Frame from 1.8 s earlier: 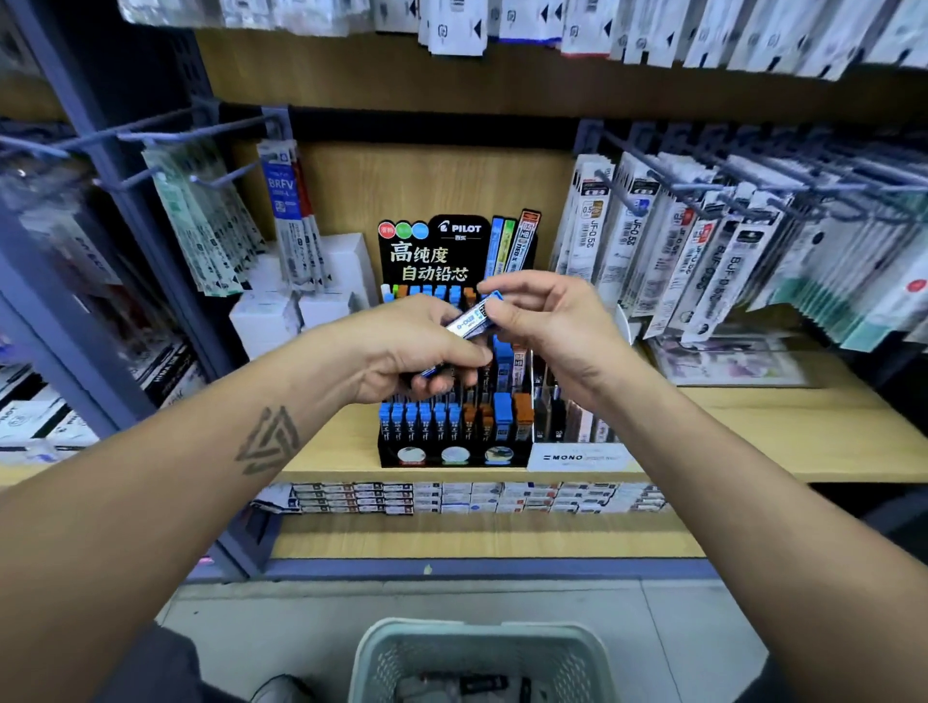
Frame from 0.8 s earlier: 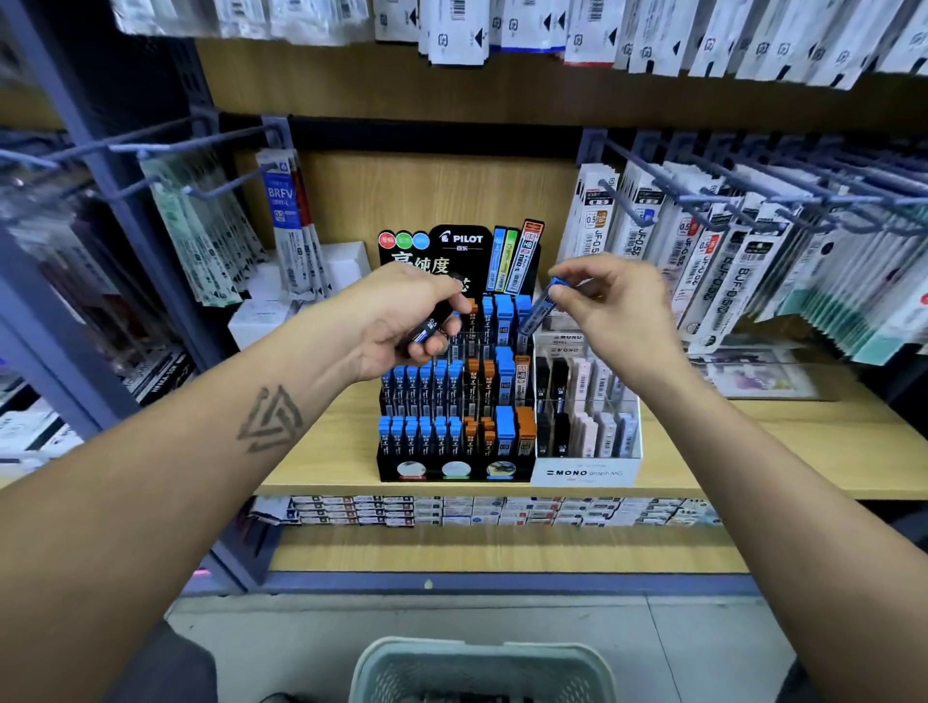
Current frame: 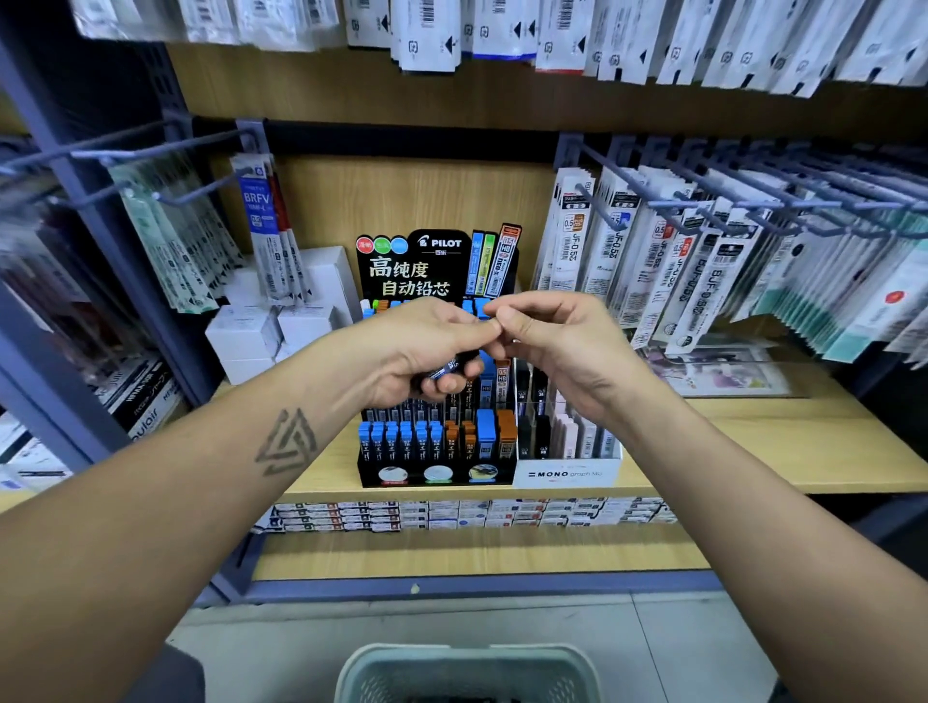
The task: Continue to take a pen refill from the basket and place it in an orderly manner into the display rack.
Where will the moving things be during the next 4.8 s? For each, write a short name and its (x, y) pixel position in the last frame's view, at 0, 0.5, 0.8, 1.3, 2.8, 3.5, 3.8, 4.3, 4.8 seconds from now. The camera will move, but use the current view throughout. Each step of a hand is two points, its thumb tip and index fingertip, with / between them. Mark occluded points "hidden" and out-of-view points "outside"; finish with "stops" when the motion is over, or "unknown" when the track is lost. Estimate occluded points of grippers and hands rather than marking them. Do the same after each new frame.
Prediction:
small bunch of lead refill cases: (447, 368) (449, 349) (467, 350) (500, 347) (502, 315) (480, 317) (481, 317) (484, 324) hidden
black lead refill case: hidden (528, 329) (549, 328) (591, 335) (565, 322) (537, 331) (536, 340) stops
left hand: (505, 324)/(501, 358) (497, 323)/(497, 338) (511, 332)/(511, 337) (543, 344)/(543, 333) (511, 315)/(531, 291) (486, 314)/(490, 299) (486, 316)/(493, 300) (491, 329)/(495, 312) (491, 332)/(500, 318)
right hand: (501, 318)/(490, 309) (563, 337)/(556, 315) (575, 349)/(572, 313) (603, 355)/(602, 322) (572, 308)/(566, 292) (545, 311)/(534, 303) (550, 322)/(529, 313) (554, 317)/(531, 300) (561, 292)/(565, 280)

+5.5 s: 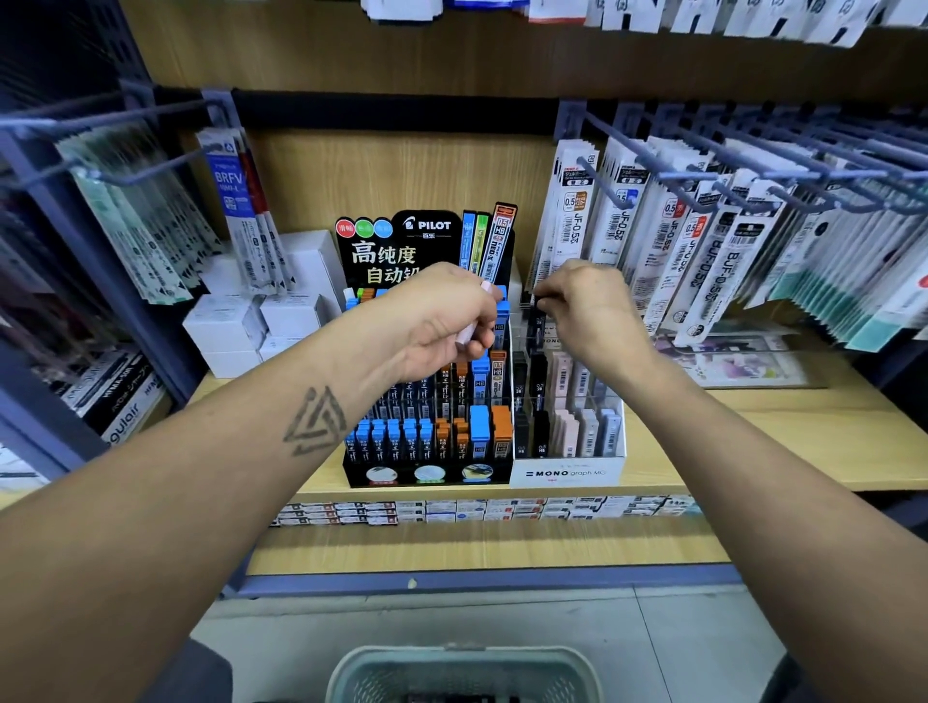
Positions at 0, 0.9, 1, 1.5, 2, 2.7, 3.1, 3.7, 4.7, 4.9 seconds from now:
pink lead refill case: (473, 319) (512, 304) (519, 306) (563, 310) (574, 308) (565, 372) (564, 382) (564, 379) hidden hidden
left hand: (479, 328)/(496, 307) (511, 347)/(522, 333) (511, 343)/(521, 331) (558, 335)/(567, 328) (521, 339)/(559, 338) (505, 364)/(542, 369) (504, 363)/(540, 368) (495, 350)/(540, 345) outside outside
right hand: (547, 297)/(534, 293) (524, 305)/(522, 292) (539, 308)/(535, 287) (582, 295)/(582, 282) (588, 280)/(584, 274) (571, 346)/(564, 344) (568, 363)/(558, 356) (582, 358)/(564, 354) outside outside

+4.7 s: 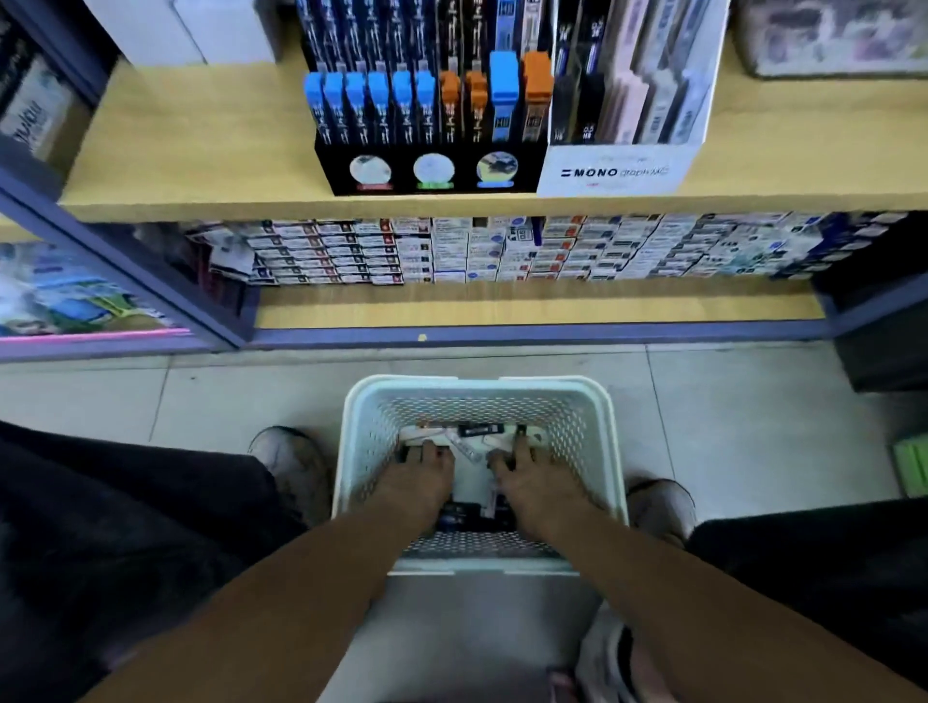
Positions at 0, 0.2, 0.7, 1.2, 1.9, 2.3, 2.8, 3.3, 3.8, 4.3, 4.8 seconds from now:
bunch of assorted lead refill cases: hidden hidden hidden (475, 459) (461, 446) (444, 445) (454, 454) (454, 453) (451, 250) outside outside
black lead refill case: hidden hidden hidden hidden hidden hidden hidden (493, 450) (562, 227) outside outside
left hand: (422, 509)/(433, 449) (432, 506)/(447, 441) (440, 499)/(432, 449) (470, 460)/(443, 453) (492, 441)/(475, 462) (473, 445)/(474, 451) (474, 447)/(472, 450) (485, 431)/(483, 439) (515, 222)/(513, 238) outside outside
right hand: (529, 510)/(503, 447) (526, 504)/(494, 443) (489, 492)/(514, 451) (472, 477)/(511, 442) (476, 475)/(471, 466) (471, 489)/(456, 463) (486, 489)/(478, 463) (524, 448)/(505, 439) (601, 269)/(603, 230) (641, 11)/outside outside

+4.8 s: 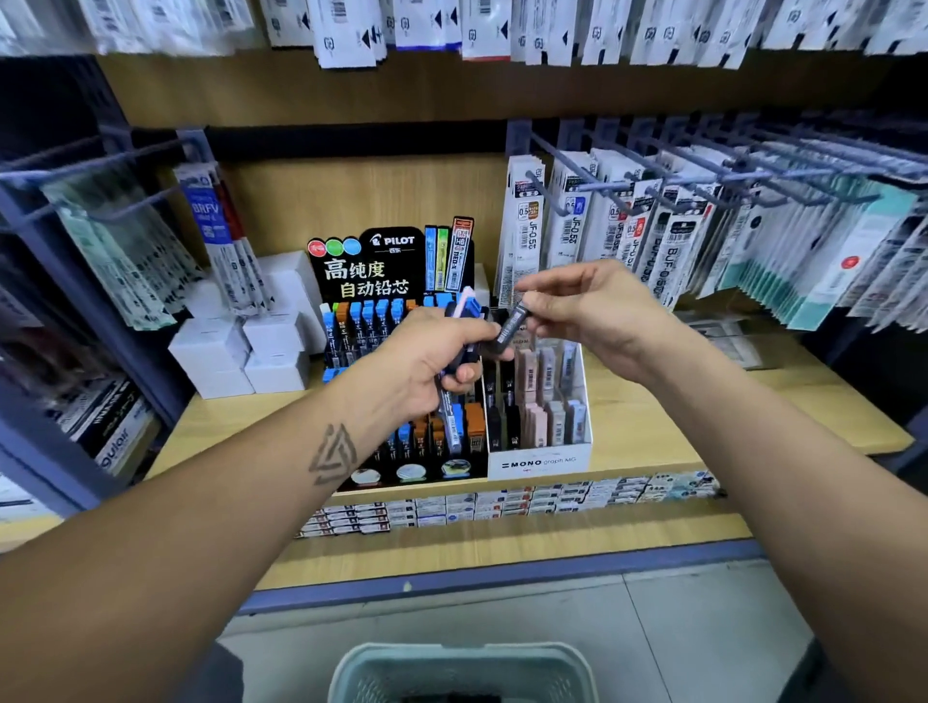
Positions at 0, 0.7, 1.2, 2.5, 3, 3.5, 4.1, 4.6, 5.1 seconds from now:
bunch of assorted lead refill cases: (458, 355) (439, 340) (439, 331) (275, 327) (272, 342) (298, 314) (305, 313) (387, 310) (402, 315)
slim blue-capped lead refill case: hidden hidden hidden (387, 330) (373, 347) (395, 312) (396, 324) hidden hidden
black lead refill case: hidden hidden hidden hidden hidden hidden hidden (401, 299) (452, 306)
left hand: (493, 334)/(487, 344) (466, 316)/(455, 314) (462, 302)/(454, 305) (305, 338)/(299, 334) (301, 354)/(294, 351) (324, 325)/(311, 320) (340, 323)/(326, 319) (427, 328)/(422, 330) (442, 321)/(439, 325)
right hand: (529, 305)/(523, 292) (513, 309)/(507, 302) (499, 312)/(485, 308) (396, 318)/(384, 304) (388, 321)/(383, 315) (406, 278)/(398, 271) (422, 304)/(394, 295) (423, 308)/(424, 298) (483, 297)/(479, 290)

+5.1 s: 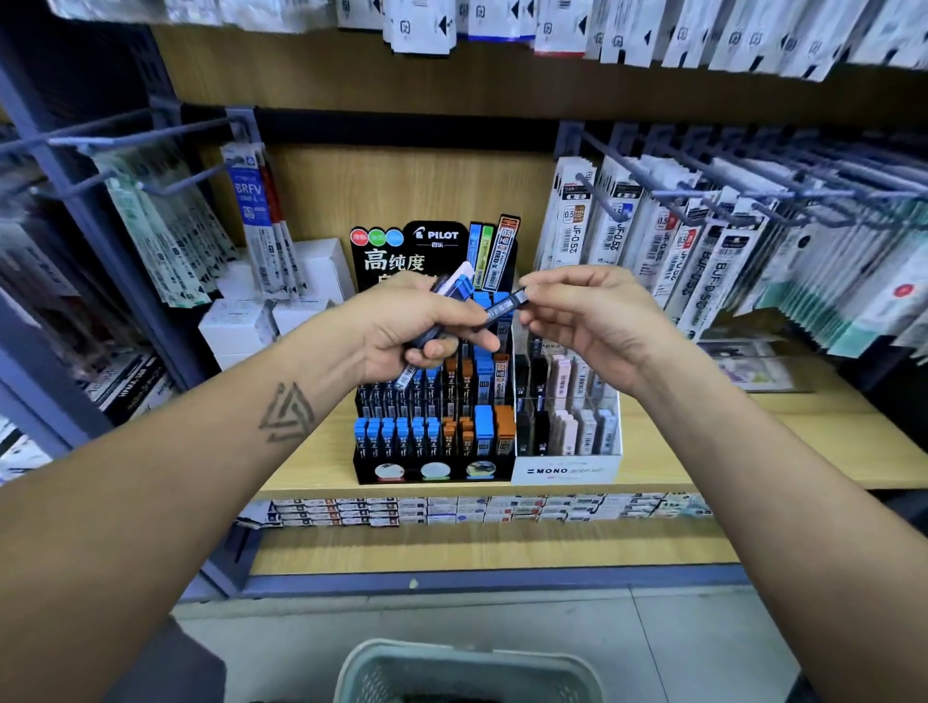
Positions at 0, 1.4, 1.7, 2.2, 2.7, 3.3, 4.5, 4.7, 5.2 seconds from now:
bunch of assorted lead refill cases: (442, 312) (450, 285) (456, 293) (462, 356) (468, 297) (419, 283) (417, 285) (418, 287) (431, 290)
black lead refill case: (503, 307) (522, 327) (532, 330) hidden hidden hidden hidden hidden hidden
blue lead refill case: hidden hidden hidden (492, 339) (524, 316) (522, 302) (515, 321) (495, 351) (492, 371)
left hand: (483, 321)/(478, 324) (488, 291)/(476, 291) (494, 308)/(477, 308) (511, 285)/(513, 331) (513, 303)/(495, 310) (453, 280)/(444, 290) (461, 287)/(433, 293) (462, 290)/(435, 295) (469, 299)/(441, 305)
right hand: (527, 299)/(522, 291) (517, 311)/(514, 306) (537, 285)/(529, 284) (511, 326)/(508, 311) (535, 303)/(527, 297) (542, 290)/(539, 267) (525, 304)/(533, 288) (506, 334)/(510, 318) (486, 357)/(487, 343)

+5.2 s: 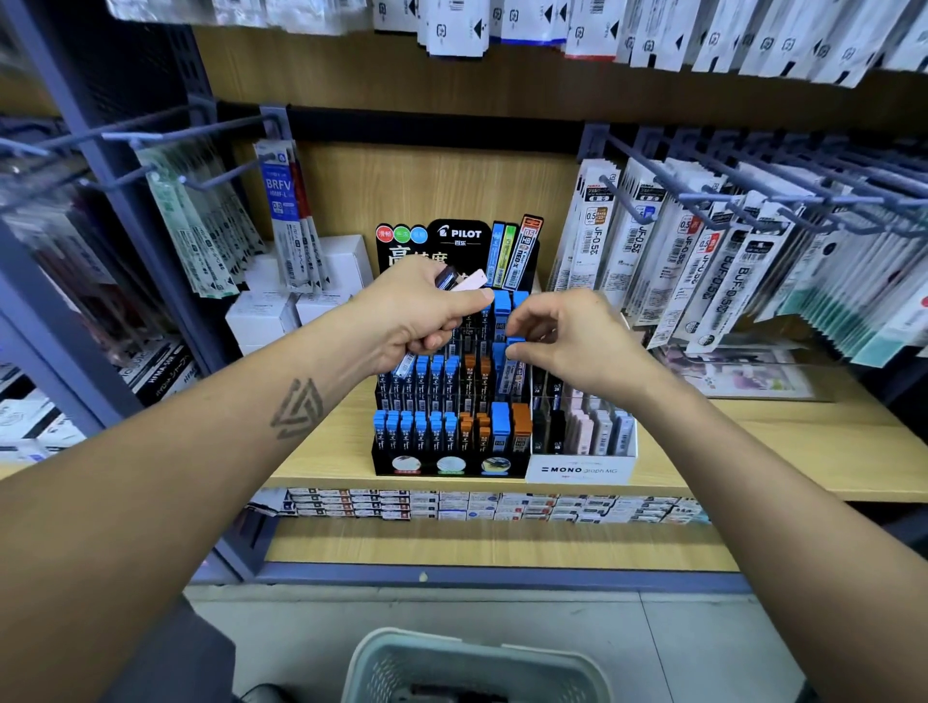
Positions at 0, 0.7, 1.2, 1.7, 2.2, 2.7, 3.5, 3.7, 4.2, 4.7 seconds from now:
bunch of assorted lead refill cases: (454, 287) (474, 391) (468, 388) (451, 346) (439, 295) (469, 294) (471, 302) (475, 307) (474, 324) (523, 310)
blue lead refill case: (510, 368) (530, 371) (537, 375) (507, 426) (550, 316) (533, 327) (522, 373) hidden hidden hidden
pink lead refill case: hidden hidden hidden hidden hidden hidden hidden (497, 301) (547, 321) (592, 314)
left hand: (490, 296)/(463, 302) (508, 406)/(488, 405) (503, 393)/(488, 394) (487, 353)/(473, 354) (465, 309)/(447, 313) (495, 303)/(487, 310) (499, 311)/(483, 316) (518, 317)/(493, 330) (522, 330)/(521, 339) (568, 345)/(557, 328)
right hand: (505, 354)/(507, 340) (529, 357)/(535, 344) (545, 361)/(549, 342) (510, 417)/(503, 406) (561, 303)/(569, 290) (536, 319)/(539, 308) (535, 347)/(515, 345) (540, 311)/(528, 298) (573, 321)/(567, 297) (614, 316)/(606, 297)

